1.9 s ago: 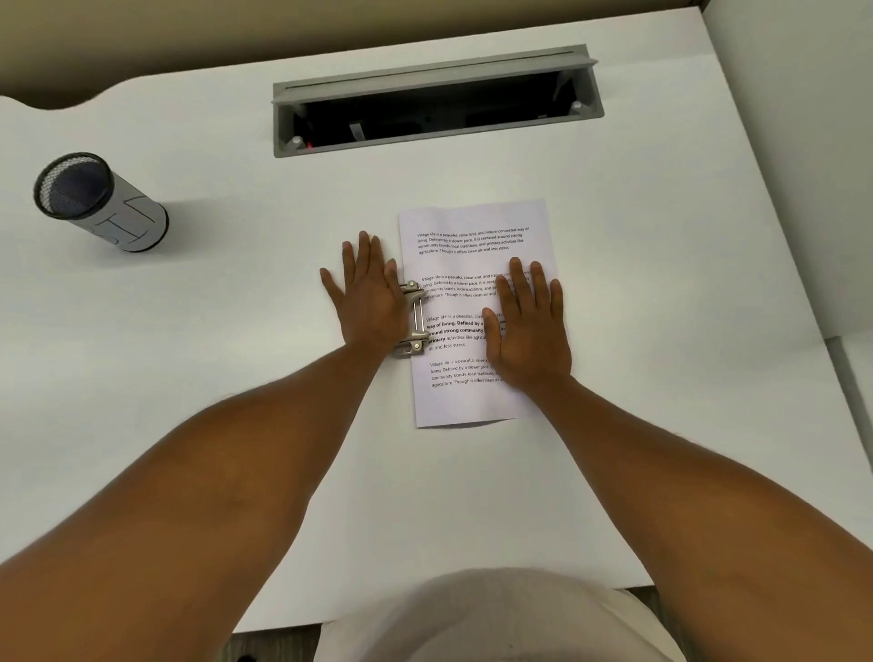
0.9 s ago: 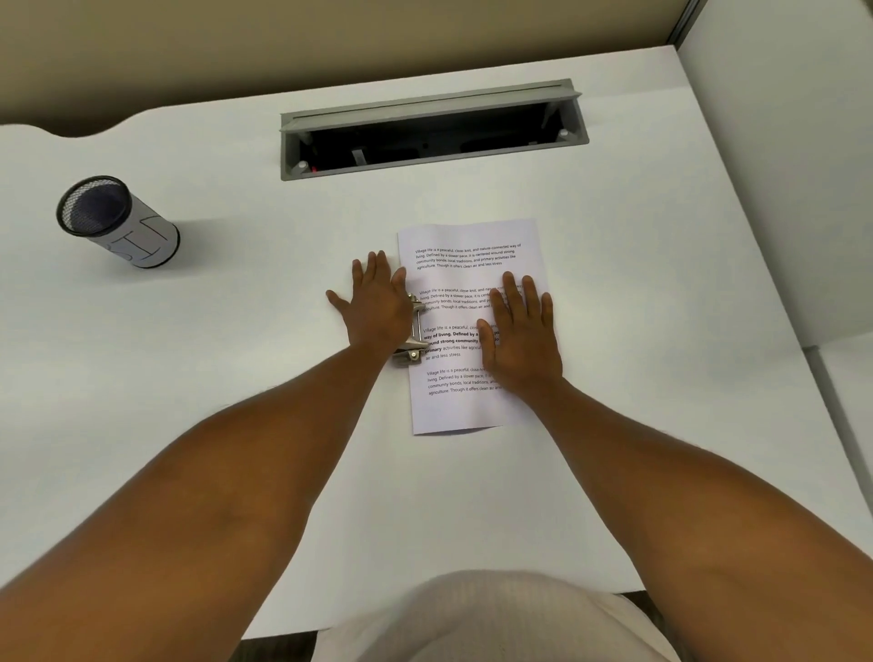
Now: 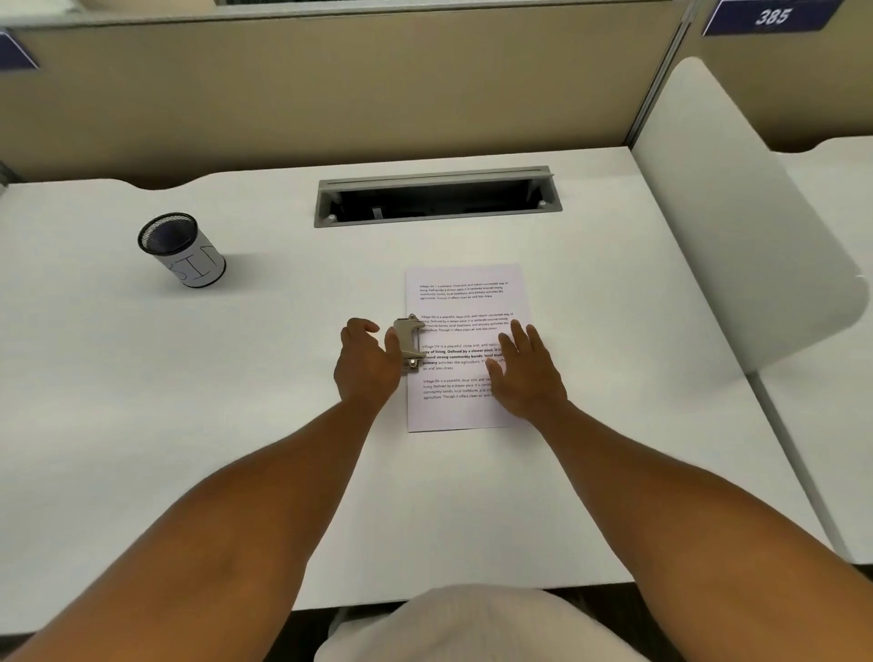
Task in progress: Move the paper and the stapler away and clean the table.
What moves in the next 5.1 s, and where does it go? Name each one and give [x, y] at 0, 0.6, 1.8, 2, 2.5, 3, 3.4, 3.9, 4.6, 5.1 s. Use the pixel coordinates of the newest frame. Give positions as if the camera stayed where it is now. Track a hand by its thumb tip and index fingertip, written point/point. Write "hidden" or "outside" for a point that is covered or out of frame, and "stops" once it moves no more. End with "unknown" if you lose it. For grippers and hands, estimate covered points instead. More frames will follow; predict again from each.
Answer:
printed paper sheet: [468, 345] [468, 345] [506, 322] [511, 306] [505, 288] [514, 288] [522, 291] [549, 297] [601, 276] [614, 277]
left hand: [388, 330]/[372, 331] [413, 375]/[387, 368] [454, 347]/[448, 334] [449, 336]/[450, 326] [434, 305]/[438, 323] [443, 276]/[444, 288] [451, 268]/[451, 271] [491, 280]/[489, 276] [547, 266]/[546, 263] [567, 268]/[561, 268]
right hand: [492, 358]/[504, 334] [497, 380]/[511, 354] [545, 348]/[570, 333] [551, 326]/[578, 320] [564, 313]/[566, 305] [577, 306]/[579, 298] [587, 307]/[589, 298] [626, 295]/[611, 280] [681, 276]/[669, 257] [693, 272]/[682, 260]

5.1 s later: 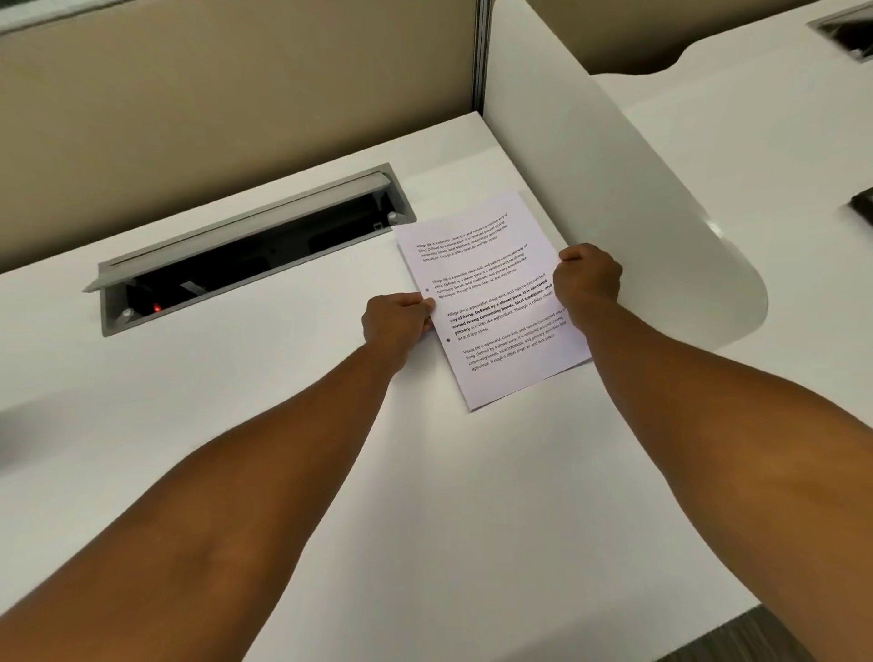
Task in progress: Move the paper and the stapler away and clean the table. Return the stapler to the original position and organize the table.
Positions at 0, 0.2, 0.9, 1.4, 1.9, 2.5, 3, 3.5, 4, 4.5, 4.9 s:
printed paper sheet: [492, 295] [494, 296] [497, 289] [502, 283] stops
metal hole punch (stapler): [265, 467] [265, 467] [265, 467] [265, 467] [265, 467] [265, 467] [265, 467] [265, 467] [265, 469] [254, 473] [193, 482]
left hand: [433, 305]/[428, 303] [430, 305]/[420, 300] [453, 336]/[430, 294] [457, 329]/[432, 288] [435, 329]/[409, 293] [322, 363]/[294, 331] [228, 434]/[200, 405] [227, 474]/[229, 474] [234, 471]/[247, 494] [217, 469]/[234, 495] [150, 480]/[170, 507]
right hand: [576, 269]/[562, 254] [565, 268]/[564, 253] [534, 297]/[537, 278] [537, 291]/[538, 270] [511, 297]/[520, 274] [418, 344]/[429, 308] [353, 386]/[365, 347] [324, 435]/[335, 396] [303, 460]/[316, 415] [299, 469]/[315, 422] [300, 469]/[316, 422]

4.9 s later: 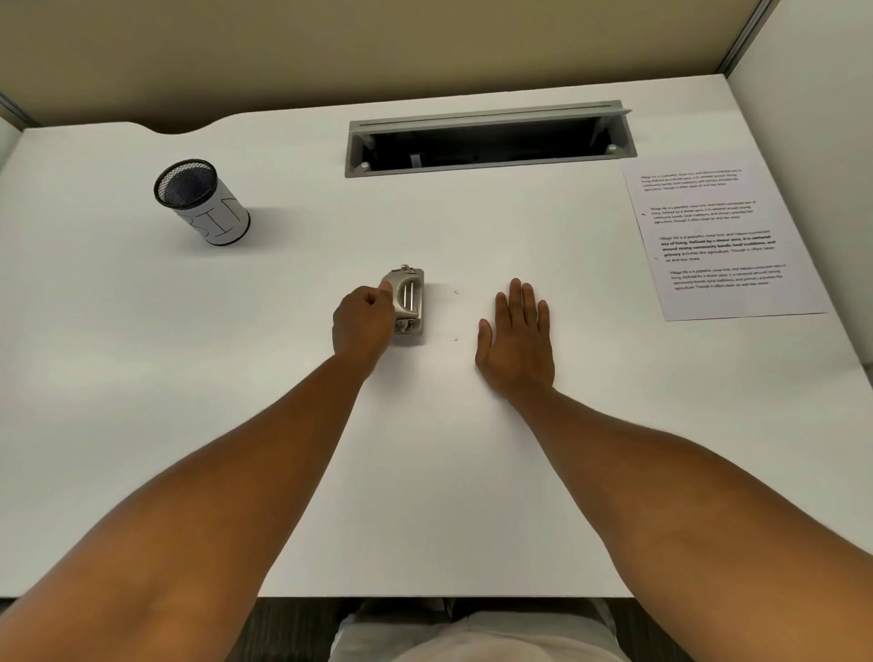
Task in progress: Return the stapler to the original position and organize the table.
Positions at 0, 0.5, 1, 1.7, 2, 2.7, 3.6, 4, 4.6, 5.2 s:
metal hole punch (stapler): [404, 300] [318, 307] [279, 304] [261, 313] stops
left hand: [382, 282]/[388, 309] [291, 292]/[301, 309] [252, 289]/[258, 304] [232, 295]/[239, 313] [231, 296]/[243, 315] [350, 273]/[332, 263] [435, 323]/[444, 321] [458, 339]/[455, 329] [454, 334]/[454, 340] [415, 322]/[426, 324]
right hand: [488, 323]/[506, 293] [488, 322]/[506, 295] [488, 322]/[506, 295] [487, 322]/[506, 295] [487, 322]/[506, 295] [472, 309]/[476, 305] [469, 298]/[462, 301] [465, 302]/[462, 292] [472, 304]/[462, 302] [488, 299]/[481, 304]

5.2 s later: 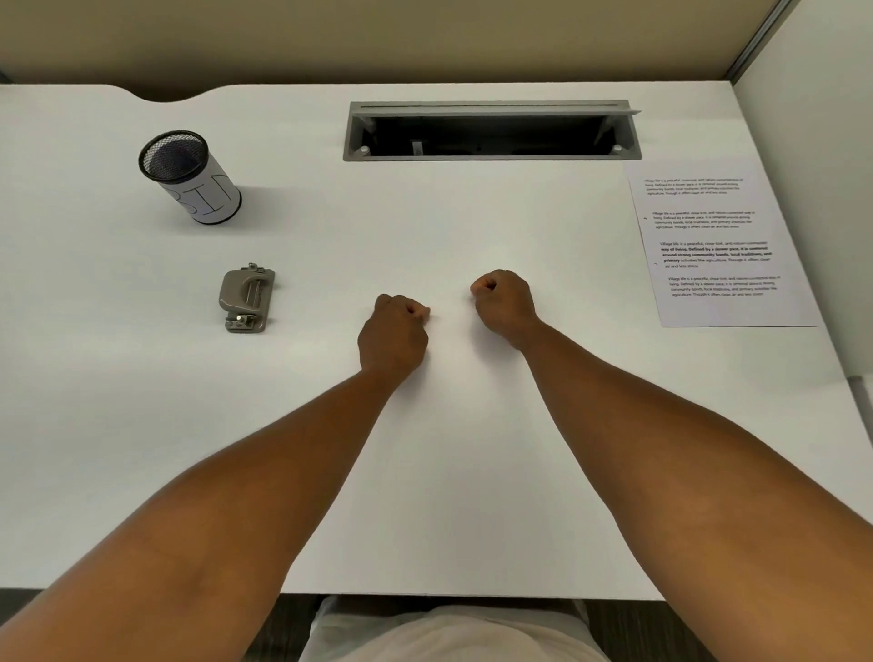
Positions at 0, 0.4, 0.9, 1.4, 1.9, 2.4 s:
left hand: [412, 316]/[423, 318] [394, 301]/[405, 304] [314, 244]/[325, 252] [197, 176]/[212, 185] [147, 137]/[154, 145] [161, 145]/[161, 144]
right hand: [488, 296]/[481, 301] [462, 292]/[452, 294] [367, 246]/[354, 251] [235, 177]/[227, 179] [178, 136]/[174, 140] [174, 142]/[169, 140]

